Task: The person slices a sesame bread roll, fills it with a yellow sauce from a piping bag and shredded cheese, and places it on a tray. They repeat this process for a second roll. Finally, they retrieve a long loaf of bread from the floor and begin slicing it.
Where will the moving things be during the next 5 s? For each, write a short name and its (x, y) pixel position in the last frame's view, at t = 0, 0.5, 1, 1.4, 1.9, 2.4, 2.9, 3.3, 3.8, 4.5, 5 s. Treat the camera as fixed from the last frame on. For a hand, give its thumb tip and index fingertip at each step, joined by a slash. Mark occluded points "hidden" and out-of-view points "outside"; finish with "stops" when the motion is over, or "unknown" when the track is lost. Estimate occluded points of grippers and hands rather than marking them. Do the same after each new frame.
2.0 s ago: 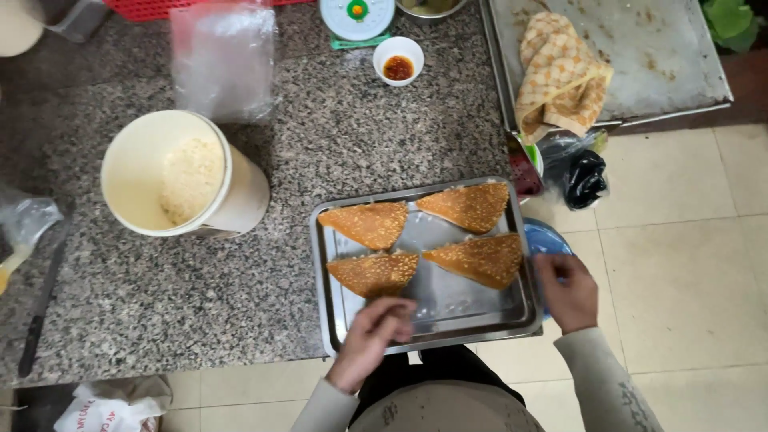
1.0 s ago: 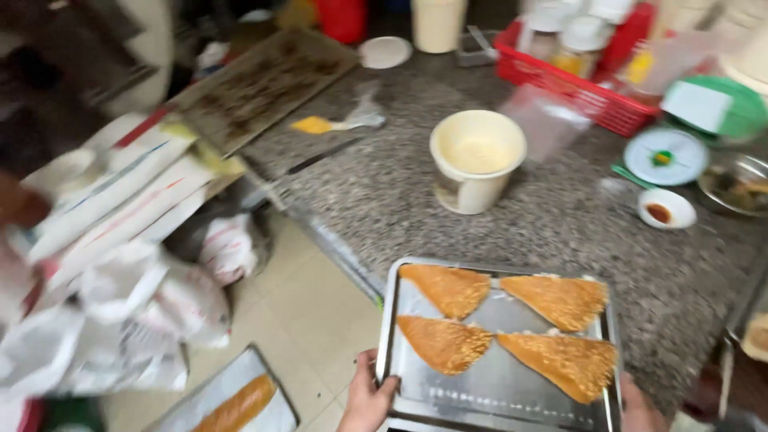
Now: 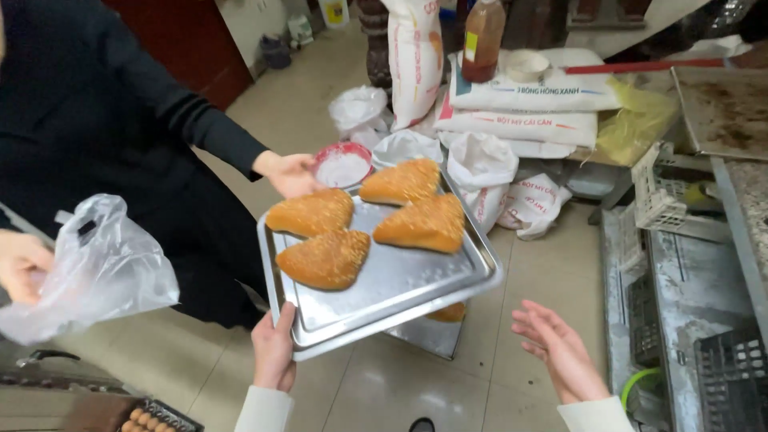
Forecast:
steel tray of triangular sesame breads: (378, 254) (335, 220) (240, 150) hidden hidden hidden hidden hidden hidden hidden hidden
crumpled clear plastic bag: (96, 274) (96, 274) (302, 266) (665, 334) outside outside outside outside stops
left hand: (292, 303)/(300, 304) (221, 290)/(237, 295) (239, 238)/(250, 238) (415, 283)/(420, 297) outside outside outside outside outside outside outside
right hand: (531, 314)/(523, 304) (416, 300)/(411, 278) (337, 294)/(336, 288) (684, 398)/(686, 391) outside outside outside outside outside outside outside

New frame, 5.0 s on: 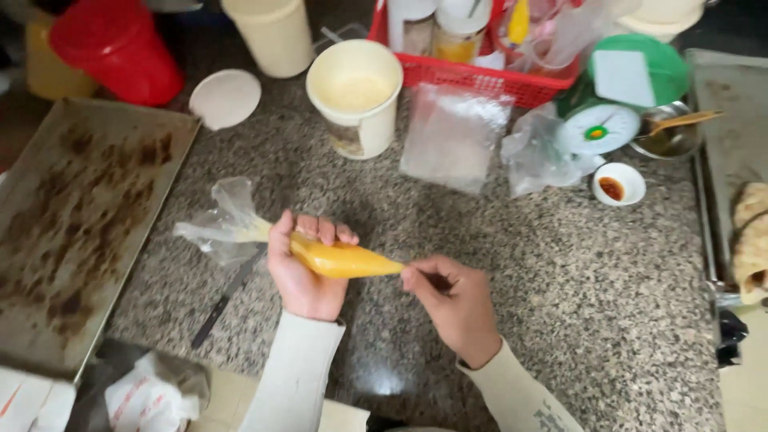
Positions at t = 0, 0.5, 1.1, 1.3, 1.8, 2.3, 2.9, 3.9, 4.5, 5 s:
piping bag of yellow sauce: (300, 248) (440, 176) outside outside hidden hidden hidden hidden hidden hidden
long black-handled knife: (226, 298) (226, 298) (244, 271) (248, 265) (257, 252) (254, 256) (324, 244) (455, 303) (428, 285) (421, 334)
left hand: (287, 214)/(310, 239) (470, 171)/(479, 192) outside (511, 20)/outside (250, 289)/(238, 285) (236, 298)/(233, 293) (331, 266)/(334, 264) (434, 341)/(428, 335) (414, 308)/(416, 309) (401, 384)/(395, 382)
right hand: (405, 269)/(397, 278) (489, 234)/(471, 232) (550, 233)/(520, 226) (548, 239)/(516, 230) (489, 253)/(467, 252) (448, 281)/(429, 283) (470, 305)/(450, 303) (605, 357)/(581, 354) (621, 395)/(597, 381) (668, 417)/(645, 409)

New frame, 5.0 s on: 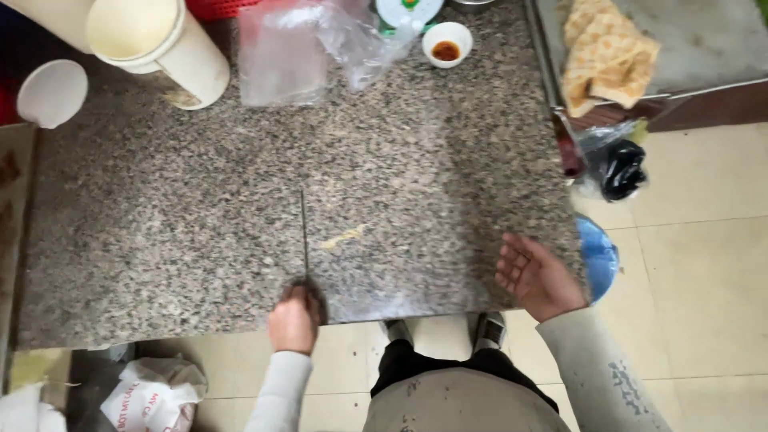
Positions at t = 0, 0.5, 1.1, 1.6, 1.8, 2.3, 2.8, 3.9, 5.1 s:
long black-handled knife: (305, 246) (520, 217) (672, 262) (638, 292) (618, 296) (505, 215) (500, 225) stops
left hand: (310, 297)/(306, 297) (501, 271)/(498, 263) (640, 293)/(634, 262) (618, 323)/(592, 291) (586, 327)/(569, 304) (498, 264)/(490, 257) outside outside outside
right hand: (523, 238)/(506, 239) (685, 307)/(661, 299) (620, 290)/(603, 283) (617, 259)/(616, 266) (610, 245)/(608, 245) (613, 246)/(614, 260) (474, 396)/(463, 404) outside outside

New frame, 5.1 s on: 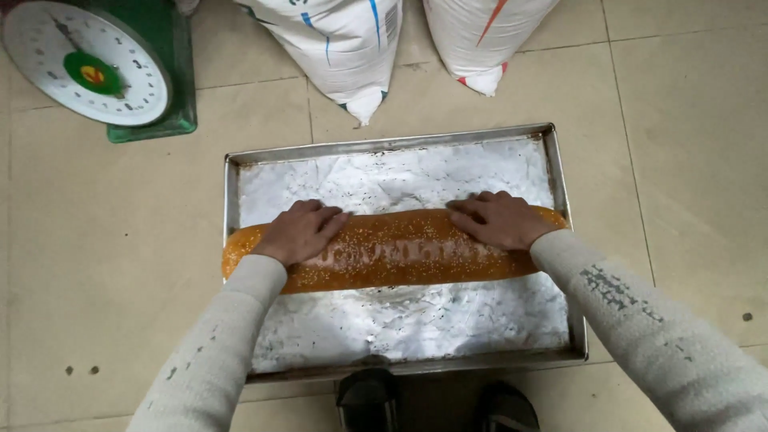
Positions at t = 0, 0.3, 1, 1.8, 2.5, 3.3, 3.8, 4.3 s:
long sesame loaf: (394, 248) (390, 251) (388, 247) (390, 244) (390, 230) hidden hidden hidden
left hand: (349, 213)/(339, 215) (347, 229)/(338, 220) (334, 252)/(326, 218) (261, 271)/(282, 263) (243, 237)/(265, 230) unknown
right hand: (441, 212)/(454, 204) (433, 217)/(443, 208) (449, 229)/(450, 201) (524, 247)/(506, 256) (540, 218)/(509, 218) unknown

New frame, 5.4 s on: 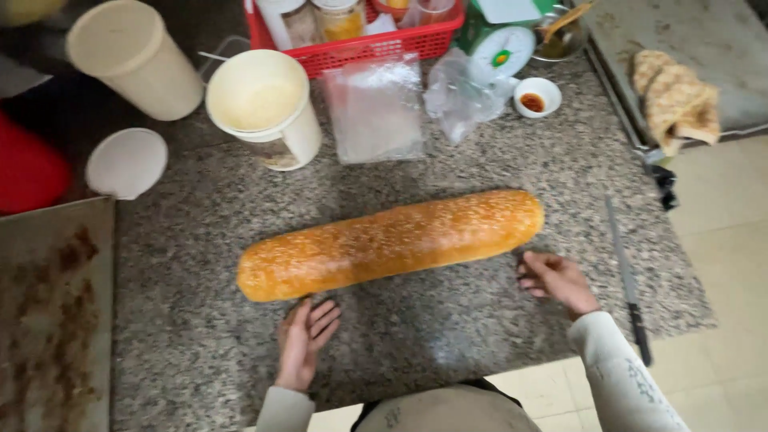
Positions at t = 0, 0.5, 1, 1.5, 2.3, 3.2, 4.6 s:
long black-handled knife: (628, 280) (615, 267) (395, 316) (240, 326) (252, 293) (252, 300) (260, 305)
left hand: (307, 300)/(315, 296) (404, 308)/(404, 293) (395, 317)/(395, 299) (254, 335)/(255, 331) (265, 338)/(259, 331) (265, 345)/(260, 338) (276, 349)/(266, 340)
right hand: (528, 253)/(522, 259) (618, 312)/(629, 306) (397, 323)/(388, 305) (264, 311)/(262, 267) (255, 298)/(261, 233) (259, 294)/(263, 237) (265, 293)/(261, 237)

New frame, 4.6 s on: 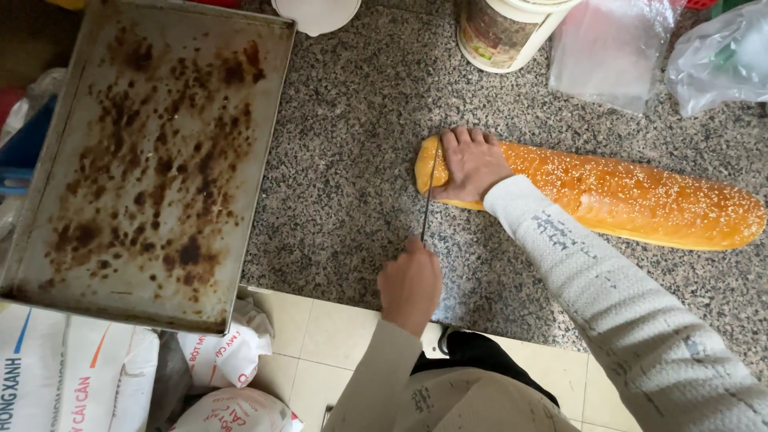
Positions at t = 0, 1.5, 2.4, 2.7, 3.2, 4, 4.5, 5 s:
long black-handled knife: (428, 204) (420, 219) (424, 200) (416, 236) (414, 242) (361, 223) (584, 221) (690, 254)
long sesame loaf: (590, 193) (590, 193) (591, 191) (591, 192) (595, 191) (606, 190) stops
bread end slice: hidden hidden (421, 162) (421, 162) (421, 162) (447, 133) outside outside
left hand: (431, 253)/(413, 241) (426, 261)/(413, 256) (430, 241)/(411, 232) (421, 272)/(413, 276) (415, 301)/(403, 292) (369, 287)/(370, 283) (574, 281)/(569, 271) (704, 291)/(690, 284)
right hand: (432, 194)/(444, 135) (428, 198)/(442, 135) (429, 197)/(442, 133) (429, 200)/(438, 134) (416, 189)/(435, 125) (460, 135)/(464, 121) outside outside

